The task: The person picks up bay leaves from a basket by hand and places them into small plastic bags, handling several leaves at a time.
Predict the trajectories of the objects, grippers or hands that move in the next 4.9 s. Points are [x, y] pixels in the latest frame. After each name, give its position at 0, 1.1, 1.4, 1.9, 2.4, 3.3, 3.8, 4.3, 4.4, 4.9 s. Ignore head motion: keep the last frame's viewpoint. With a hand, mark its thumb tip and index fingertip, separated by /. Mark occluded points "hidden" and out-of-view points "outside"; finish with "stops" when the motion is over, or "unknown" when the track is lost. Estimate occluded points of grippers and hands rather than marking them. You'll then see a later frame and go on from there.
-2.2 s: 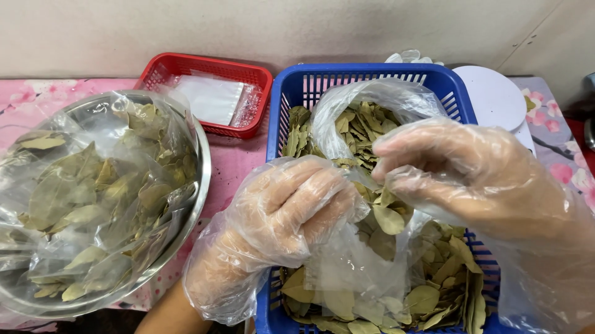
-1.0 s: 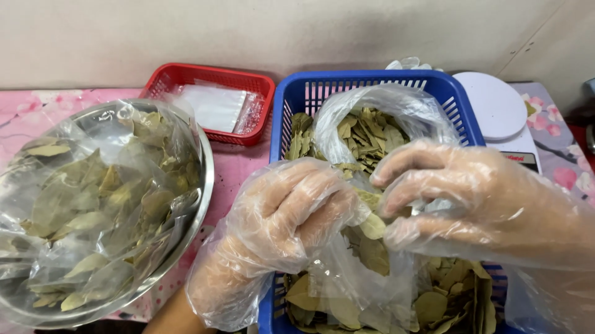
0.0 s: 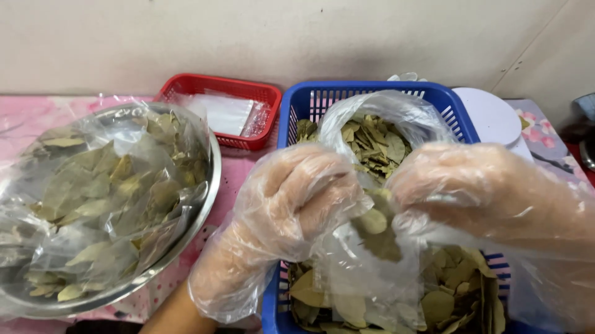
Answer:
small clear plastic bag with bay leaves: [377, 223] [383, 229] [381, 231] [396, 223] [362, 228] [377, 204] [378, 203] [368, 218] [367, 218] [371, 227]
left hand: [350, 189]/[350, 176] [357, 214]/[357, 207] [357, 215]/[359, 209] [358, 224]/[359, 218] [357, 197]/[353, 189] [356, 212]/[355, 203] [350, 213]/[349, 202] [347, 198]/[349, 190] [346, 196]/[349, 190] [353, 203]/[354, 200]
right hand: [403, 218]/[391, 205] [414, 224]/[403, 210] [424, 233]/[400, 205] [441, 195]/[419, 207] [402, 267]/[366, 240] [391, 196]/[379, 174] [392, 182]/[378, 169] [402, 224]/[392, 210] [400, 224]/[391, 211] [411, 242]/[388, 211]

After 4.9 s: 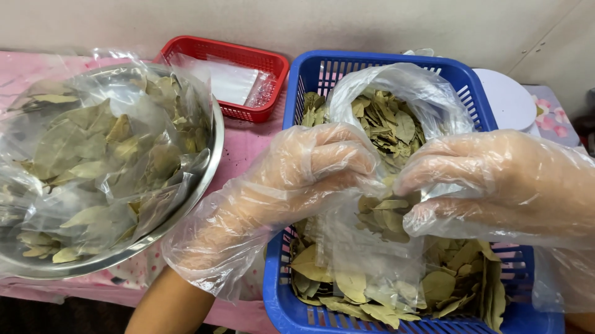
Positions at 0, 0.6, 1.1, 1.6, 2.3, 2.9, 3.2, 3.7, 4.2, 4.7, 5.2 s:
small clear plastic bag with bay leaves: [386, 208] [386, 203] [384, 211] [386, 158] [396, 182] [398, 179] [398, 174] [378, 152] [388, 170] [391, 176] [394, 174]
handful of dried bay leaves: hidden hidden hidden hidden hidden [391, 130] [400, 127] [424, 88] [406, 141] [398, 161] [394, 166]
left hand: [370, 181]/[370, 178] [365, 186]/[365, 174] [361, 209]/[365, 194] [338, 167]/[343, 167] [357, 192]/[374, 171] [359, 182]/[372, 169] [359, 178]/[372, 164] [351, 172]/[343, 160] [356, 155]/[364, 104] [366, 177]/[375, 133] [370, 176]/[374, 178]
right hand: [425, 224]/[402, 192] [429, 209]/[423, 201] [407, 219]/[407, 213] [427, 144]/[412, 97] [420, 163]/[406, 162] [390, 158]/[376, 109] [399, 116]/[389, 146] [439, 103]/[433, 63] [426, 151]/[408, 132] [428, 160]/[403, 157] [425, 161]/[401, 153]

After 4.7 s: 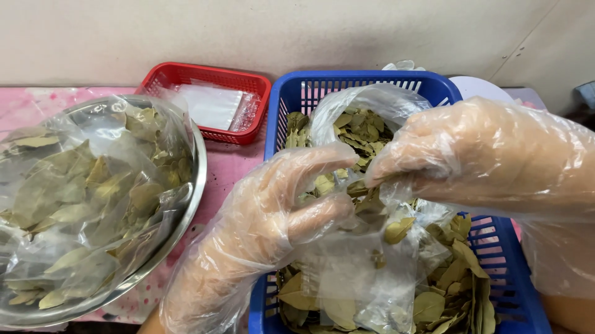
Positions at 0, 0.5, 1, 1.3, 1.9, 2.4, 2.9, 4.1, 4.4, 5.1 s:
small clear plastic bag with bay leaves: [364, 206] [364, 207] [367, 205] [362, 209] [354, 199] [357, 195] [357, 196] [353, 182] [346, 179] [365, 218]
left hand: [340, 208]/[348, 162] [340, 211]/[345, 211] [332, 199]/[341, 208] [328, 194]/[338, 201] [330, 195]/[328, 186] [328, 202]/[325, 168] [324, 190]/[325, 172] [335, 197]/[329, 175] [323, 169]/[314, 175] [348, 210]/[345, 200]
right hand: [402, 186]/[378, 183] [401, 185]/[377, 177] [373, 146]/[367, 130] [367, 180]/[358, 164] [401, 169]/[384, 160] [405, 189]/[377, 165] [390, 188]/[384, 179] [385, 172]/[373, 162] [388, 172]/[370, 171] [391, 231]/[367, 160]

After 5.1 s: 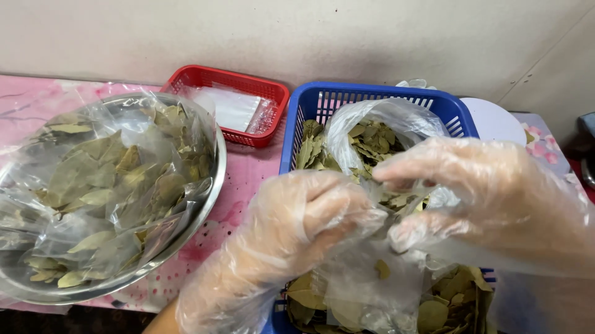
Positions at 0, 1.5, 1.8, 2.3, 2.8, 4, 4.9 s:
small clear plastic bag with bay leaves: [379, 223] [383, 204] [390, 211] [377, 188] [397, 185] [381, 192] [382, 197]
left hand: [363, 214]/[361, 204] [365, 211]/[381, 194] [365, 215]/[391, 200] [384, 234]/[364, 135] [379, 204]/[372, 154] [359, 186]/[359, 194] [364, 187]/[365, 185]
right hand: [403, 237]/[386, 167] [399, 198]/[389, 193] [406, 193]/[405, 199] [408, 192]/[426, 180] [404, 167]/[433, 173] [397, 182]/[394, 185] [409, 174]/[408, 170]

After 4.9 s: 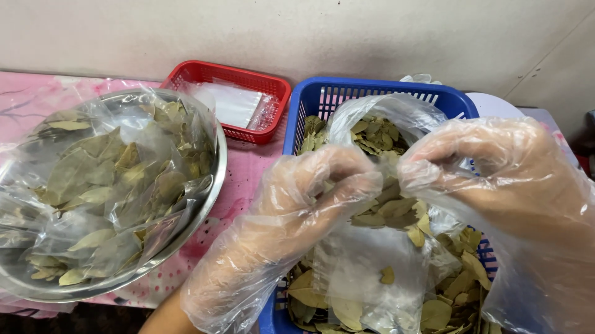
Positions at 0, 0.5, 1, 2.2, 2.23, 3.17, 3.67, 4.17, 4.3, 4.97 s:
small clear plastic bag with bay leaves: [386, 195] [391, 186] [375, 214] [85, 118] [78, 119] [79, 171] [83, 170] [79, 177] stops
empty small clear plastic bag: [376, 273] [376, 273] [376, 273] [376, 273] [376, 273] [376, 273] [376, 273] [376, 273] [369, 229] [367, 229]
left hand: [368, 186]/[369, 183] [387, 230]/[390, 178] [376, 218]/[379, 202] outside outside/[28, 139] [107, 170]/[68, 173] [121, 195]/[112, 191] [240, 263]/[207, 271] [379, 327]/[372, 289] [365, 240]/[365, 176]
right hand: [413, 172]/[412, 168] [410, 169]/[417, 159] [394, 207]/[387, 200] [393, 185]/[393, 175] [394, 185]/[393, 174] [388, 181]/[390, 177] [389, 181]/[387, 176] [393, 257]/[383, 216] [412, 266]/[419, 237] [404, 210]/[391, 199]

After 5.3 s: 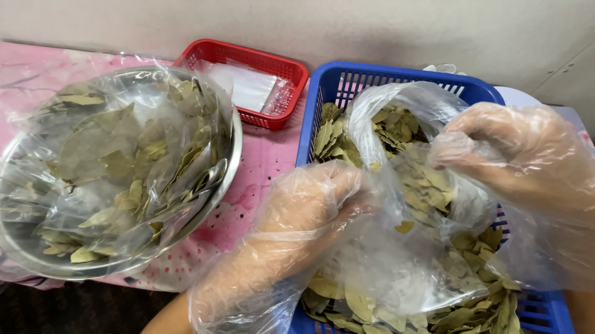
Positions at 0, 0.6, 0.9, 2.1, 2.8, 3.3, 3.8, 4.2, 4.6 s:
empty small clear plastic bag: [404, 195] [403, 215] [403, 187] [394, 230] [405, 240] [399, 250] [393, 236] [399, 238] [389, 246]
left hand: [364, 206]/[366, 197] [373, 198]/[364, 200] [365, 186]/[362, 192] [373, 205]/[380, 202] [400, 220]/[399, 184] [389, 209]/[399, 214] [382, 192]/[388, 191] [388, 224]/[393, 194] [401, 220]/[398, 206]
right hand: [438, 155]/[436, 161] [438, 194]/[425, 178] [464, 156]/[465, 149] [435, 201]/[421, 190] [431, 216]/[452, 217] [413, 253]/[487, 223] [420, 255]/[430, 229] [409, 242]/[429, 218] [401, 268]/[394, 217]

